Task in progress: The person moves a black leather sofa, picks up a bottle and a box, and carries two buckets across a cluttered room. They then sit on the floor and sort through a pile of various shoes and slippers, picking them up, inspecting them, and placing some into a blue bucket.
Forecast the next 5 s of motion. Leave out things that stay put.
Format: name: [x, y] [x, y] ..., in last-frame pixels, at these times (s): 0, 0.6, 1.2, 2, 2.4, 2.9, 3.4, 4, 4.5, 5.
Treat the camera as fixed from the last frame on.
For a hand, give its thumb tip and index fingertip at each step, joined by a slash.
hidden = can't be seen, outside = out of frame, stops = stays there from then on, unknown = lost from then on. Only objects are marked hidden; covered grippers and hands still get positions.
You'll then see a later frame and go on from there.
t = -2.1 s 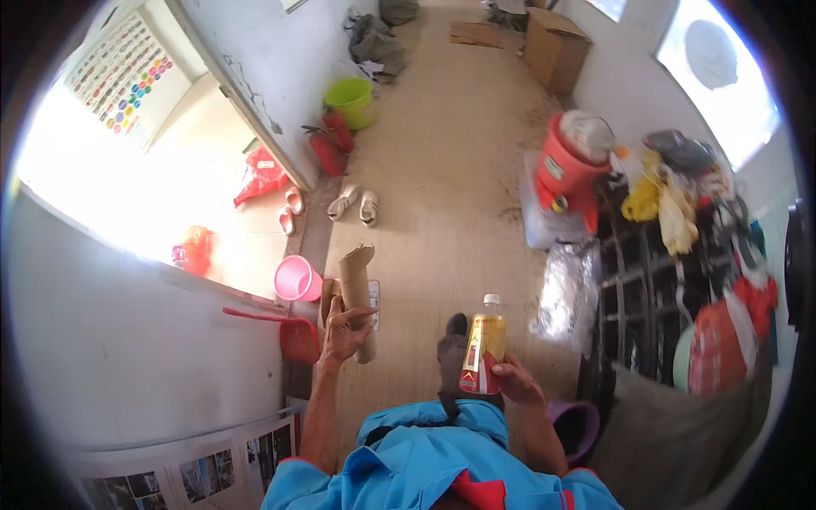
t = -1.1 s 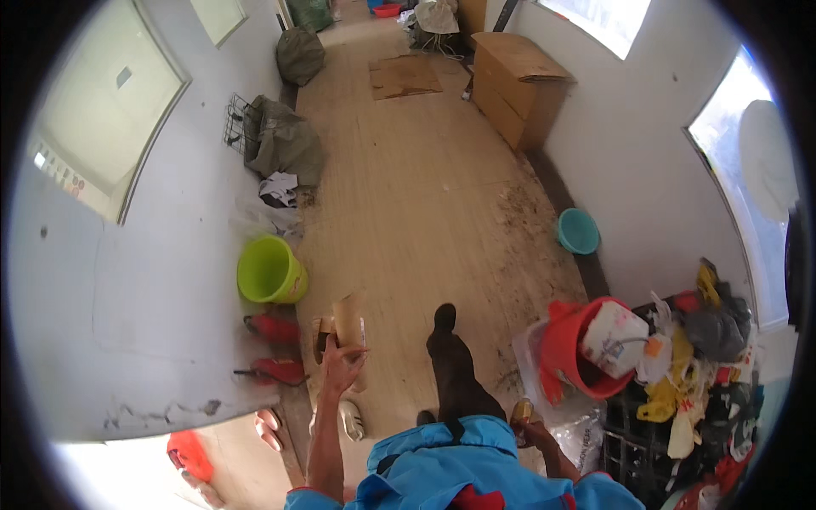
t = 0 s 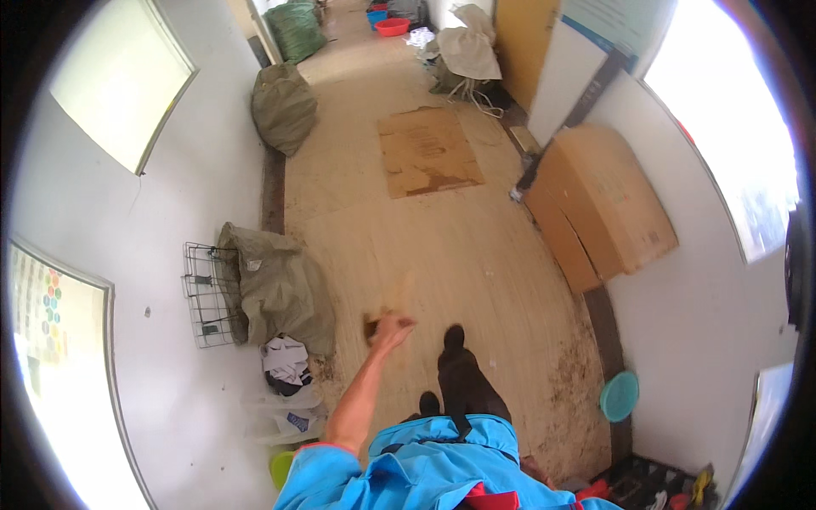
brown cardboard tube and scraps: [390, 312] [407, 206] [422, 121] hidden hidden hidden hidden hidden hidden hidden
plastic bottle with yellow and red label: hidden [510, 211] [426, 168] [387, 71] [377, 69] [364, 36] [328, 22] [290, 11] [275, 27] [271, 27]
left hand: [415, 325]/[412, 322] [382, 215]/[378, 216] [314, 136]/[315, 141] [307, 114]/[306, 118] [290, 58]/[291, 61] [291, 58]/[292, 60] [289, 50]/[290, 51] [288, 43]/[288, 44] [285, 40]/[285, 41] [279, 39]/[280, 42]
right hand: [519, 446]/[515, 457] [501, 189]/[506, 204] [413, 139]/[419, 152] [370, 53]/[379, 59] [366, 50]/[368, 56] [352, 22]/[359, 25] [318, 8]/[322, 11] [284, 1]/[286, 4] [280, 8]/[281, 9] [333, 15]/[332, 16]

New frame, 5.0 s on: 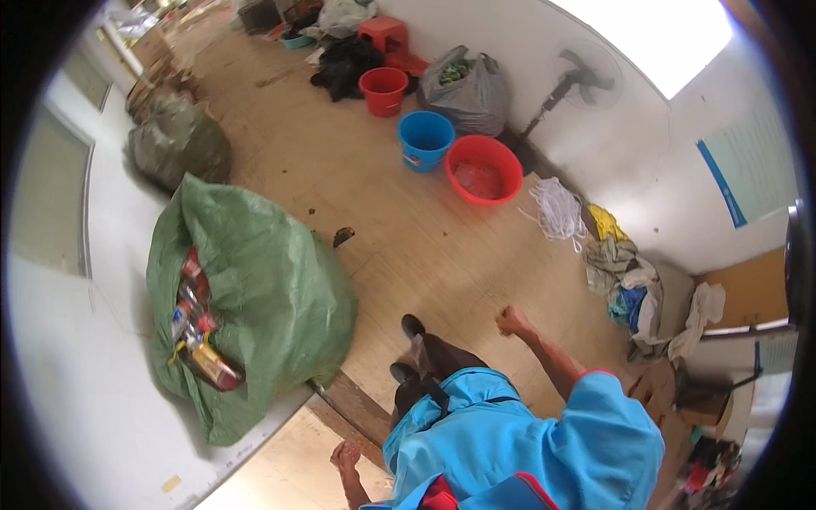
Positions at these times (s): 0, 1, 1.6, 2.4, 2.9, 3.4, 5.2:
blue plastic bucket: [425, 140] [425, 140] [422, 138] [419, 149] [419, 147] [446, 121] [637, 485]
red bucket with wire handle: [384, 92] [384, 92] [384, 92] [384, 92] [382, 103] [350, 140] [663, 374]
left hand: [349, 439]/[349, 437] [386, 202]/[383, 205] [409, 153]/[407, 159] [375, 122]/[369, 113] [371, 125]/[371, 121] [341, 152]/[338, 148] [661, 364]/[663, 357]
right hand: [502, 312]/[504, 320] [531, 286]/[527, 294] [489, 264]/[482, 275] [435, 166]/[433, 172] [430, 166]/[429, 172] [451, 151]/[448, 157] [624, 488]/[617, 489]

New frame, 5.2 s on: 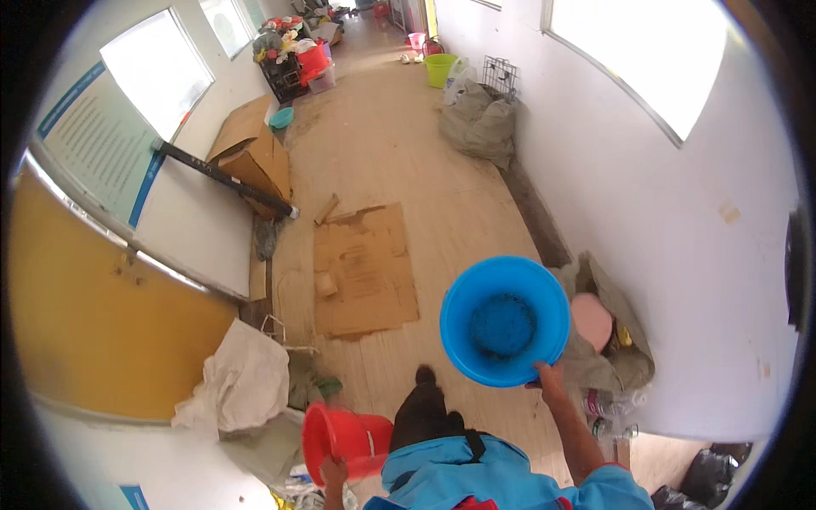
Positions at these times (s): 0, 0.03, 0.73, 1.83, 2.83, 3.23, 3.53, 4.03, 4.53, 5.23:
blue plastic bucket: [505, 320] [503, 300] [488, 156] [418, 53] [396, 22] [385, 15] [378, 10] [380, 6] [370, 3] outside
red bucket with wire handle: [345, 444] [347, 435] [327, 234] [325, 98] [340, 24] [339, 16] [336, 17] [343, 8] [340, 6] outside
left hand: [341, 457]/[333, 459] [343, 450]/[334, 453] [322, 233]/[313, 237] [319, 93]/[314, 95] [340, 23]/[337, 23] [338, 14]/[336, 15] [337, 14]/[335, 15] [342, 7]/[340, 7] [340, 4]/[339, 4] outside
right hand: [537, 360]/[538, 357] [534, 342]/[535, 340] [499, 173]/[502, 178] [422, 53]/[424, 56] [397, 21]/[400, 24] [389, 13]/[394, 16] [383, 8]/[386, 10] [381, 4]/[386, 7] [374, 1]/[375, 3] outside

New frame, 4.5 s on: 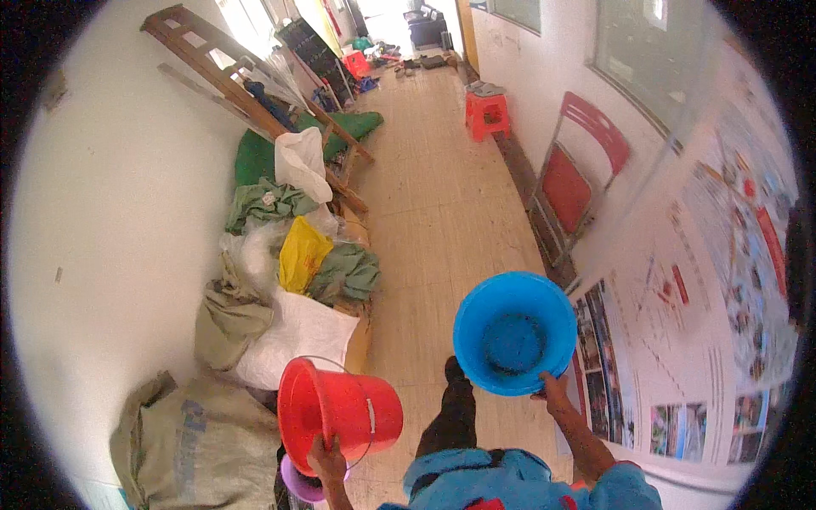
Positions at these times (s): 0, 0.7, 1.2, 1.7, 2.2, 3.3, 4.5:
blue plastic bucket: [515, 333] [483, 155] [446, 99] [439, 72] [429, 61] [414, 48] [402, 42]
red bucket with wire handle: [338, 413] [371, 146] [364, 103] [374, 70] [371, 57] [359, 46] [354, 37]
left hand: [336, 440]/[330, 442] [359, 157]/[352, 160] [360, 106]/[357, 110] [369, 72]/[367, 73] [369, 57]/[366, 59] [356, 45]/[354, 46] [351, 36]/[349, 37]
right hand: [542, 374]/[543, 372] [497, 172]/[504, 178] [456, 102]/[463, 109] [444, 73]/[447, 78] [433, 61]/[436, 65] [418, 45]/[420, 48] [403, 40]/[405, 42]

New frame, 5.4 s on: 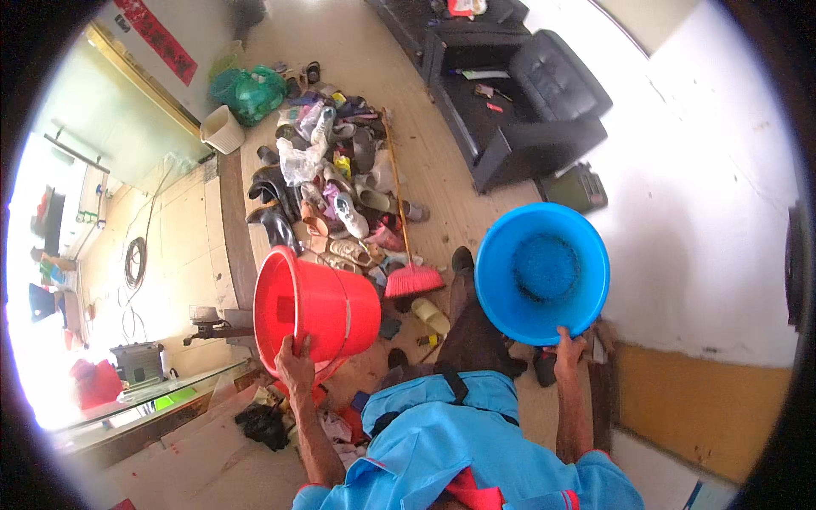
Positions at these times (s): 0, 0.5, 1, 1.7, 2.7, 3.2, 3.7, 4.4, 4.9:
blue plastic bucket: [542, 274] [471, 135] [431, 66] [380, 15] [336, 12] [310, 25] stops
red bucket with wire handle: [315, 312] [336, 306] [371, 257] [317, 116] [317, 75] [282, 88] [277, 98] [279, 100] [288, 93]
full green plastic bag: [256, 93] [256, 93] [256, 93] [256, 93] [256, 93] [256, 93] [256, 93] [261, 91] [260, 57]
left hand: [309, 338]/[299, 341] [334, 302]/[325, 308] [370, 250]/[364, 260] [318, 103]/[312, 108] [317, 68]/[316, 71] [290, 76]/[291, 78] [297, 84]/[293, 85] [300, 82]/[296, 84] [302, 80]/[300, 82]
right hand: [560, 326]/[565, 323] [519, 158]/[518, 166] [473, 75]/[473, 80] [404, 14]/[406, 19] [347, 5]/[351, 8] [320, 17]/[323, 20] [310, 25]/[319, 27] [257, 81]/[255, 82] [245, 42]/[246, 45]

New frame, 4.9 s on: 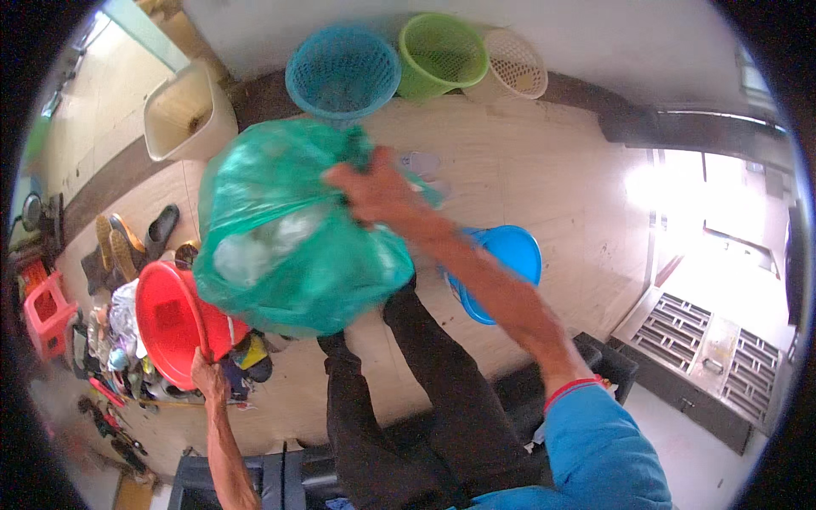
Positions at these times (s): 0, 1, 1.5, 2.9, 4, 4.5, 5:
red bucket with wire handle: [185, 324] [215, 234] [250, 186] [273, 173] stops
full green plastic bag: [302, 229] [547, 181] [509, 169] stops
pair of pale lavender slippers: [422, 175] [422, 175] [422, 175] [335, 319] [328, 405] [349, 416] [346, 410]
left hand: [211, 356]/[208, 349] [222, 301]/[220, 287] [262, 242]/[260, 223] [308, 405]/[305, 397] outside outside outside
right hand: [339, 183]/[345, 177] [606, 181]/[603, 184] [529, 196]/[526, 196] [348, 311]/[355, 307] [350, 413]/[348, 411] [365, 407]/[363, 403] [294, 319]/[303, 313]

